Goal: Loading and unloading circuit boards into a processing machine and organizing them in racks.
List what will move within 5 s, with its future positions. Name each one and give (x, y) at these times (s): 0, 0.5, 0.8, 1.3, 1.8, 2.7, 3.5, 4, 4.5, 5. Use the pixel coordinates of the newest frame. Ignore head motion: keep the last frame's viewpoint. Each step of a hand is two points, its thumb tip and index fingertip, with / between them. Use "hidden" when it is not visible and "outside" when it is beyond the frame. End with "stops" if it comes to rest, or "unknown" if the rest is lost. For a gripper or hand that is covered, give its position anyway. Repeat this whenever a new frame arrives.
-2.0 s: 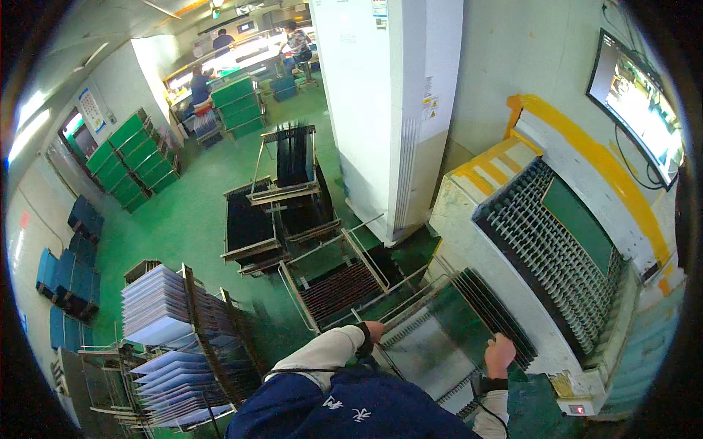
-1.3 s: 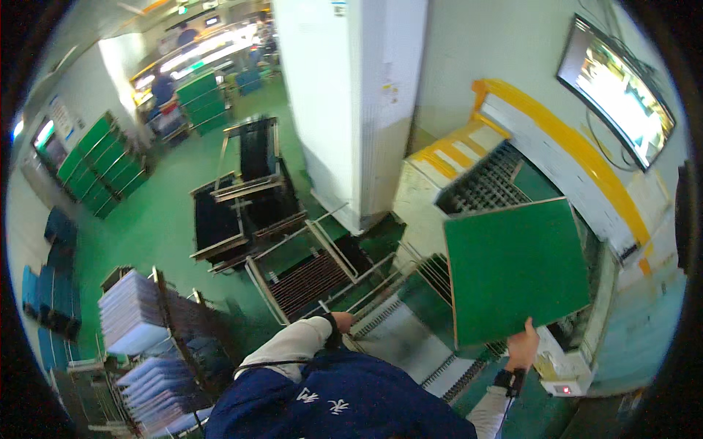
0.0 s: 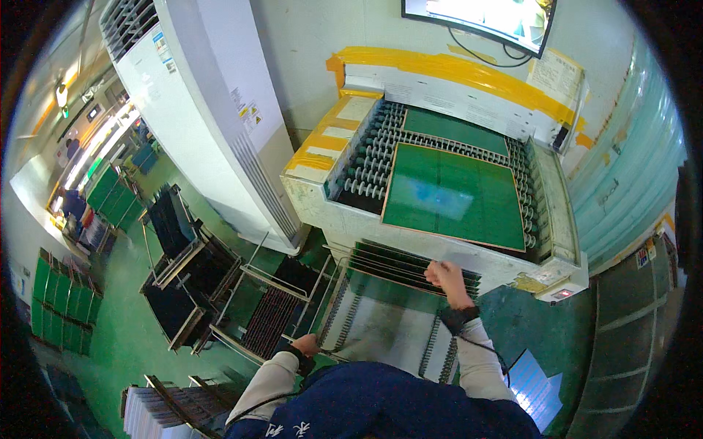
right hand: (433, 263)/(430, 269) (418, 297)/(422, 288) (418, 296)/(425, 294) (423, 295)/(430, 293) (420, 294)/(423, 284) (420, 301)/(421, 292) (419, 295)/(424, 292) stops

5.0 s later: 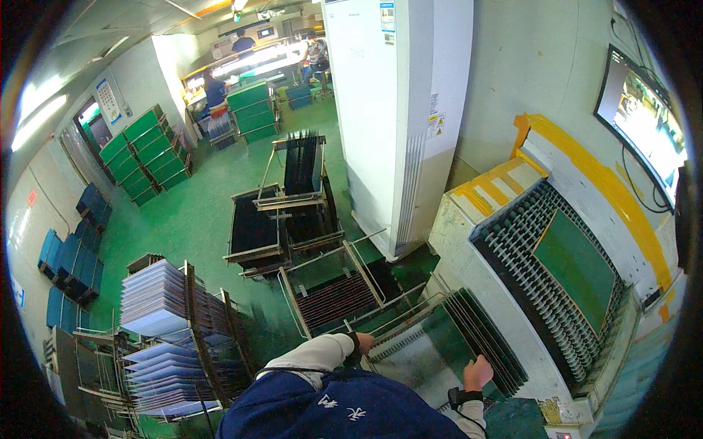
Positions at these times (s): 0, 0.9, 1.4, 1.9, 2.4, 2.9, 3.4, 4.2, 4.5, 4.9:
right hand: (472, 362)/(478, 363) (471, 361)/(477, 362) (472, 362)/(477, 362) (471, 361)/(477, 362) (471, 361)/(477, 362) (472, 362)/(478, 363) (471, 362)/(477, 362) (472, 361)/(477, 362) (472, 364)/(477, 364) (487, 360)/(494, 360)

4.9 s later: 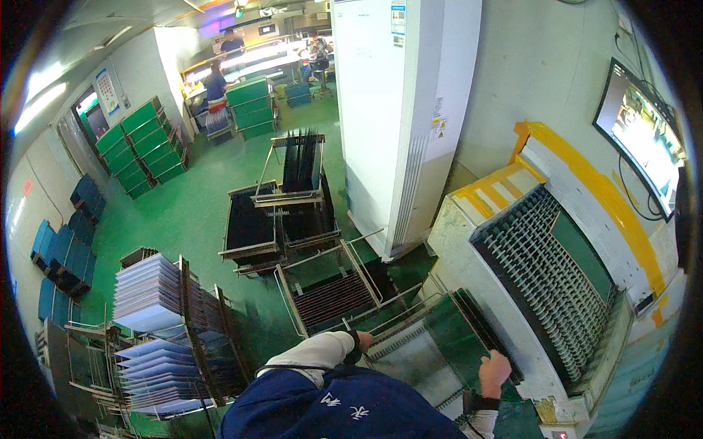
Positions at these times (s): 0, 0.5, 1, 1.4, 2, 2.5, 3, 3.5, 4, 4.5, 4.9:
green circuit board: (461, 340) (526, 308) (555, 315) (569, 302) (577, 278) stops
green circuit board: hidden hidden (472, 347) (472, 347) (472, 347) (469, 349) (461, 344) stops
right hand: (486, 360)/(492, 360) (545, 360)/(545, 357) (540, 366)/(538, 367) (533, 341)/(525, 340) (527, 332)/(520, 330) (472, 365)/(478, 360) stops

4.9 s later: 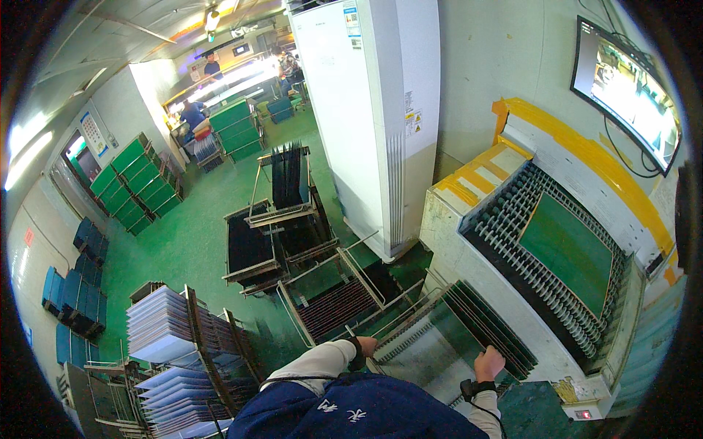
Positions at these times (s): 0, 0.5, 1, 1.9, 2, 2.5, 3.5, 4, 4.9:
green circuit board: (462, 334) (463, 334) (462, 333) (463, 337) (463, 336) (462, 334) (463, 336) (471, 333) (555, 297)
right hand: (482, 354)/(487, 354) (483, 354)/(487, 353) (483, 354)/(487, 353) (483, 357)/(488, 357) (483, 356)/(488, 356) (483, 354)/(488, 354) (483, 358)/(488, 358) (517, 350)/(525, 347) (546, 340)/(546, 340)

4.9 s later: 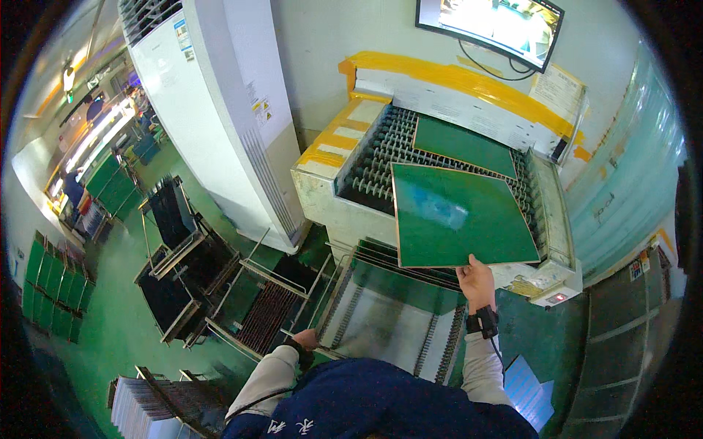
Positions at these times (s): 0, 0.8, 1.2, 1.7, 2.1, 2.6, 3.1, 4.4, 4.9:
green circuit board: (461, 216) (472, 191) (478, 184) (483, 178) (488, 164) stops
right hand: (475, 257)/(474, 257) (446, 241)/(435, 248) (446, 238)/(435, 244) (446, 240)/(435, 244) (420, 276)/(422, 277) (413, 290)/(418, 287) stops

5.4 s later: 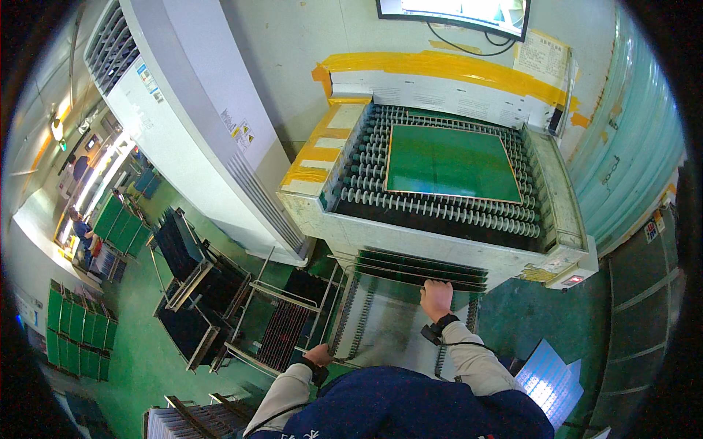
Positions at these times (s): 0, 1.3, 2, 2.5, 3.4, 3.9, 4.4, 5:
green circuit board: (413, 292) (413, 291) (413, 291) (413, 291) (413, 291) (413, 291) (412, 291) (412, 250)
right hand: (423, 291)/(428, 290) (423, 291)/(428, 289) (423, 291)/(428, 289) (423, 291)/(428, 289) (423, 291)/(428, 288) (423, 291)/(428, 289) (425, 291)/(430, 291) (475, 258)/(478, 249)

